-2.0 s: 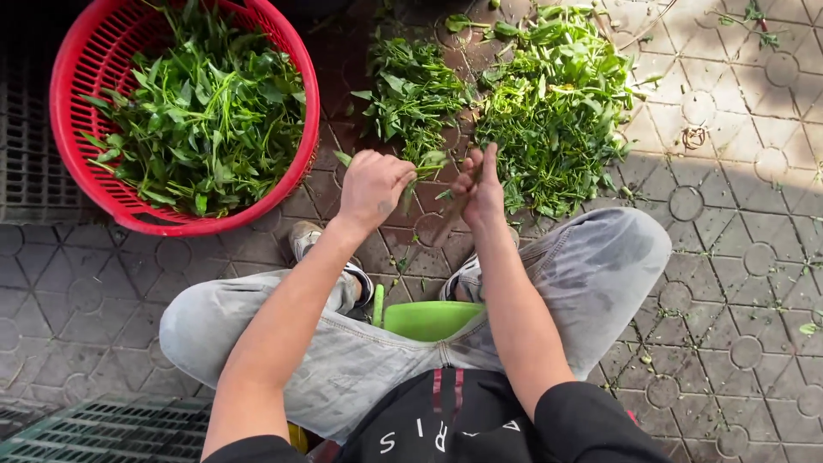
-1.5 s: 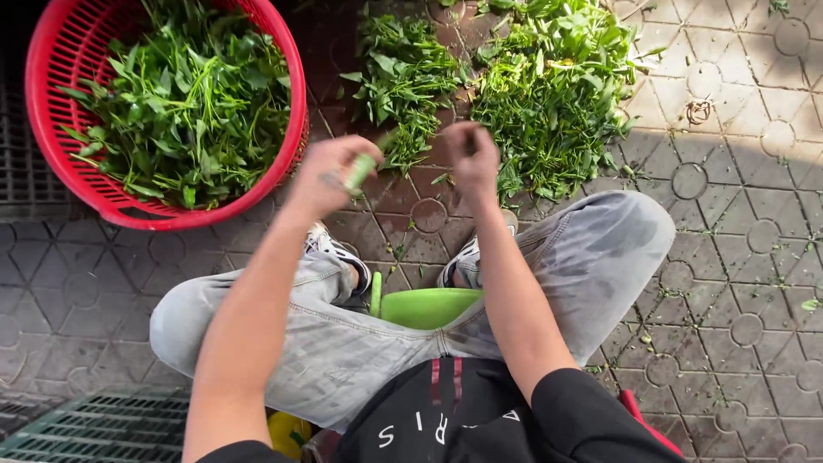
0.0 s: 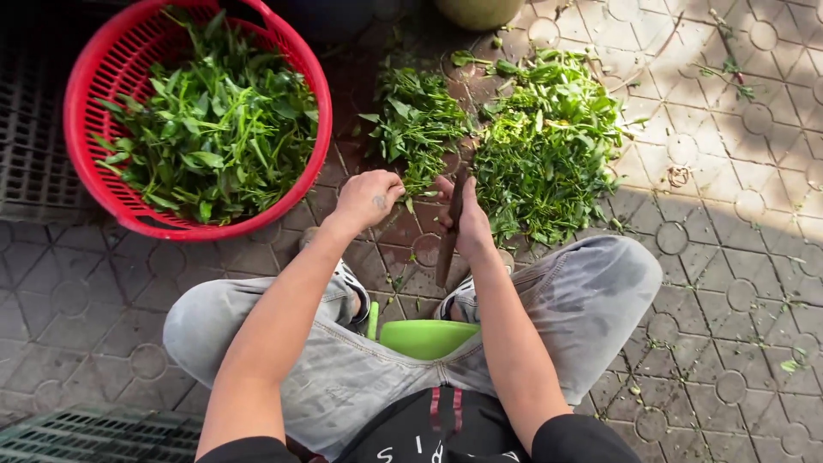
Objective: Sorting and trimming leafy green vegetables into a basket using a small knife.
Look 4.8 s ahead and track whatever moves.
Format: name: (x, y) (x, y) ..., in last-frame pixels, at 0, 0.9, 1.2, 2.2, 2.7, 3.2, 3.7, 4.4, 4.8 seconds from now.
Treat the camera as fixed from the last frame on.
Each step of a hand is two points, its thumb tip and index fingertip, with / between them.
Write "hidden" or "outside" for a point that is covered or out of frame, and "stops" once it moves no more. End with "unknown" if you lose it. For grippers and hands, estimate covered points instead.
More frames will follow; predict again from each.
small knife: (453, 224) (453, 179) (453, 170) (456, 215) (458, 236) (427, 213) (453, 210) (449, 223) (452, 246)
left hand: (402, 188)/(397, 193) (256, 139)/(207, 98) (312, 193)/(299, 143) (347, 210)/(338, 166) (357, 216)/(352, 169) (362, 218)/(354, 174) (404, 197)/(401, 188) (414, 203)/(406, 202) (271, 148)/(244, 111)
right hand: (472, 177)/(437, 178) (433, 173)/(430, 169) (425, 175)/(417, 173) (425, 220)/(428, 215) (421, 217)/(429, 208) (419, 215)/(424, 211) (423, 206)/(424, 194) (480, 168)/(464, 169) (437, 208)/(434, 204)

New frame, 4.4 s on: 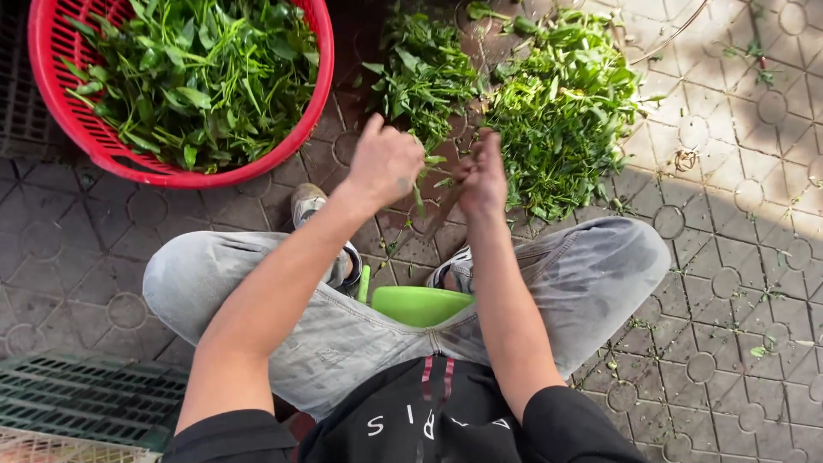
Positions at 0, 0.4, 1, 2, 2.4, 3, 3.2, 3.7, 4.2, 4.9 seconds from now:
small knife: (458, 190) (453, 215) (457, 195) (450, 194) (472, 186) (457, 164) (453, 157) (448, 146) (464, 175) (450, 203)
small green sprig: hidden hidden (411, 162) (417, 176) (414, 171) (425, 161) (350, 82) hidden hidden hidden
small green stem piece: hidden hidden hidden hidden hidden hidden hidden hidden (425, 148) (438, 162)
left hand: (423, 166)/(414, 164) (274, 89)/(244, 41) (378, 145)/(370, 138) (422, 171)/(423, 175) (417, 166)/(418, 166) (418, 158)/(423, 160) (329, 90)/(333, 107) (320, 145)/(313, 93) (409, 150)/(402, 147) (433, 176)/(432, 171)
right hand: (497, 133)/(480, 133) (441, 174)/(439, 170) (429, 171)/(431, 166) (476, 142)/(466, 133) (463, 149)/(464, 146) (438, 162)/(440, 160) (501, 134)/(506, 120) (436, 143)/(439, 141) (442, 152)/(444, 143) (458, 142)/(453, 137)

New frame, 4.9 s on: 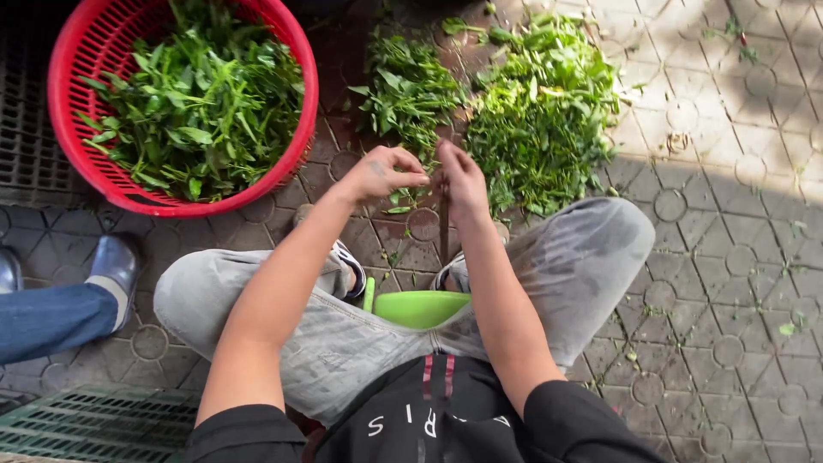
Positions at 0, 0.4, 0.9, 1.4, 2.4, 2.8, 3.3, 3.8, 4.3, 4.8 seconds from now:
small knife: (445, 206) (459, 188) (463, 187) (450, 186) (457, 175) (435, 168) (431, 176) (454, 183) (429, 194) (459, 192)
small green stem piece: (430, 168) (434, 148) (414, 140) (427, 156) hidden hidden hidden hidden hidden hidden
thin green sprig: hidden hidden hidden hidden hidden hidden (410, 167) (433, 151) (418, 152) hidden
left hand: (426, 182)/(425, 178) (425, 144)/(427, 141) (415, 135)/(414, 135) (427, 146)/(424, 143) (297, 161)/(288, 115) (324, 159)/(314, 116) (349, 170)/(344, 133) (410, 156)/(412, 161) (406, 150)/(409, 171) (295, 123)/(280, 124)
right hand: (446, 147)/(441, 143) (452, 152)/(446, 144) (460, 145)/(461, 141) (418, 166)/(421, 160) (420, 166)/(422, 150) (431, 173)/(431, 161) (412, 170)/(416, 168) (465, 124)/(439, 135) (445, 148)/(444, 129) (478, 142)/(462, 160)

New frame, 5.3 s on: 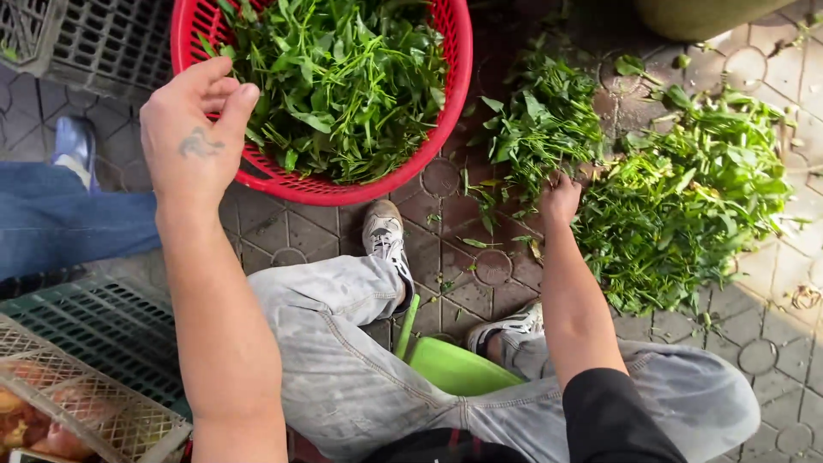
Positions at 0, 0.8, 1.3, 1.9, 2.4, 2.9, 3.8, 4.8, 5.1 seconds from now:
small knife: (546, 261) (543, 253) (457, 122) (355, 75) (420, 79) (593, 278) (399, 123) (570, 187) (574, 258)
long-leaved green sprig: hidden hidden hidden (296, 23) (348, 29) hidden hidden hidden hidden
left hand: (252, 89)/(230, 60) (332, 74)/(325, 67) (254, 46)/(253, 43) (312, 50)/(320, 50) (341, 38)/(336, 33) (270, 53)/(250, 21) (232, 20)/(228, 15) (445, 297)/(453, 246) (451, 273)/(454, 265)
right hand: (548, 180)/(552, 171) (532, 227)/(534, 222) (418, 105)/(413, 86) (288, 29)/(299, 29) (389, 15)/(386, 36) (613, 261)/(607, 260) (350, 109)/(355, 81) (554, 153)/(561, 146) (575, 223)/(583, 219)

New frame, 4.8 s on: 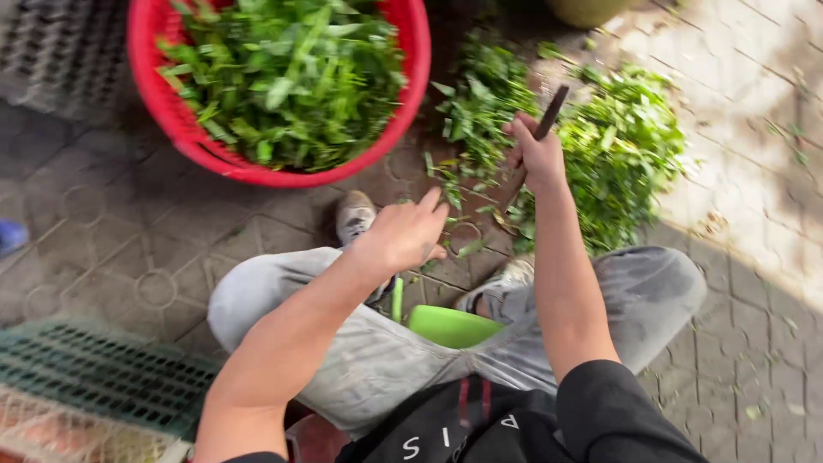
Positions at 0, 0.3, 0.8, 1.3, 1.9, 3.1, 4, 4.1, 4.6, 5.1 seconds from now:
small knife: (531, 149) (538, 224) (537, 210) (536, 191) (520, 221) hidden (535, 224) (528, 227) (510, 234) (543, 233)
leafy green stem: hidden hidden (470, 158) (479, 173) (489, 172) hidden hidden hidden hidden hidden
bunch of leafy greens: hidden hidden hidden hidden hidden (462, 184) (494, 189) (488, 188) (492, 190) (504, 172)
left hand: (443, 258)/(442, 212) (447, 233)/(449, 224) (440, 251)/(453, 202) (453, 174)/(448, 173) (464, 179)/(466, 183) (418, 168)/(415, 109) (491, 192)/(479, 195) (483, 184)/(475, 189) (491, 195)/(476, 197) (511, 158)/(504, 172)
right hand: (514, 120)/(517, 117) (533, 193)/(539, 189) (472, 170)/(475, 168) (524, 181)/(516, 183) (541, 191)/(513, 180) (477, 198)/(480, 198) (529, 190)/(524, 187) (573, 194)/(516, 183) (518, 187)/(518, 174) (576, 204)/(553, 175)

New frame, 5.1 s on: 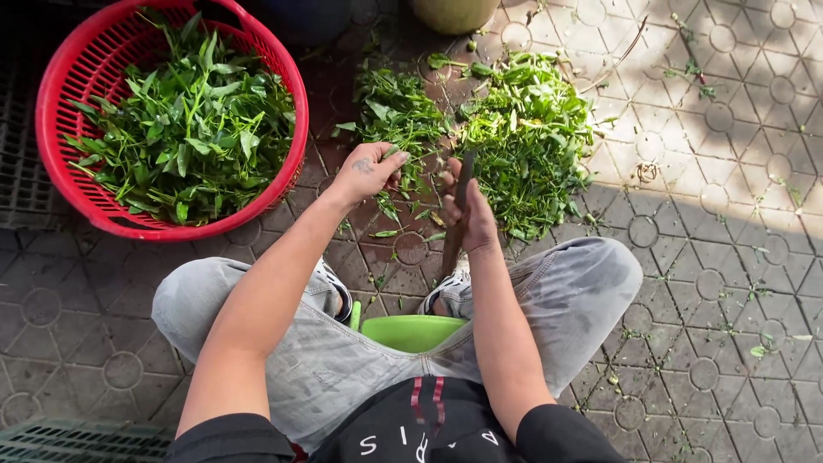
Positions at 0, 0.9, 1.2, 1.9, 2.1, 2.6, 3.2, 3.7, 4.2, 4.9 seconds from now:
small knife: (458, 213) (462, 211) (453, 214) (429, 194) (445, 201) (446, 199) (427, 227) (434, 214) (451, 203) (432, 172)
bunch of greens with a yellowed leaf: hidden hidden hidden (395, 158) (388, 174) (399, 183) (396, 185) (393, 201) hidden hidden
left hand: (405, 153)/(404, 168) (407, 184)/(406, 189) (243, 141)/(200, 116) (298, 170)/(284, 124) (326, 179)/(305, 157) (385, 190)/(384, 175) (386, 194)/(373, 198) (404, 201)/(405, 204) (229, 141)/(182, 103) (151, 128)/(156, 116)
right hand: (474, 177)/(453, 159) (502, 164)/(488, 160) (455, 183)/(459, 175) (412, 176)/(413, 175) (426, 185)/(426, 182) (429, 180)/(427, 171) (407, 178)/(407, 165) (434, 164)/(419, 164) (440, 183)/(447, 177) (417, 139)/(418, 138)

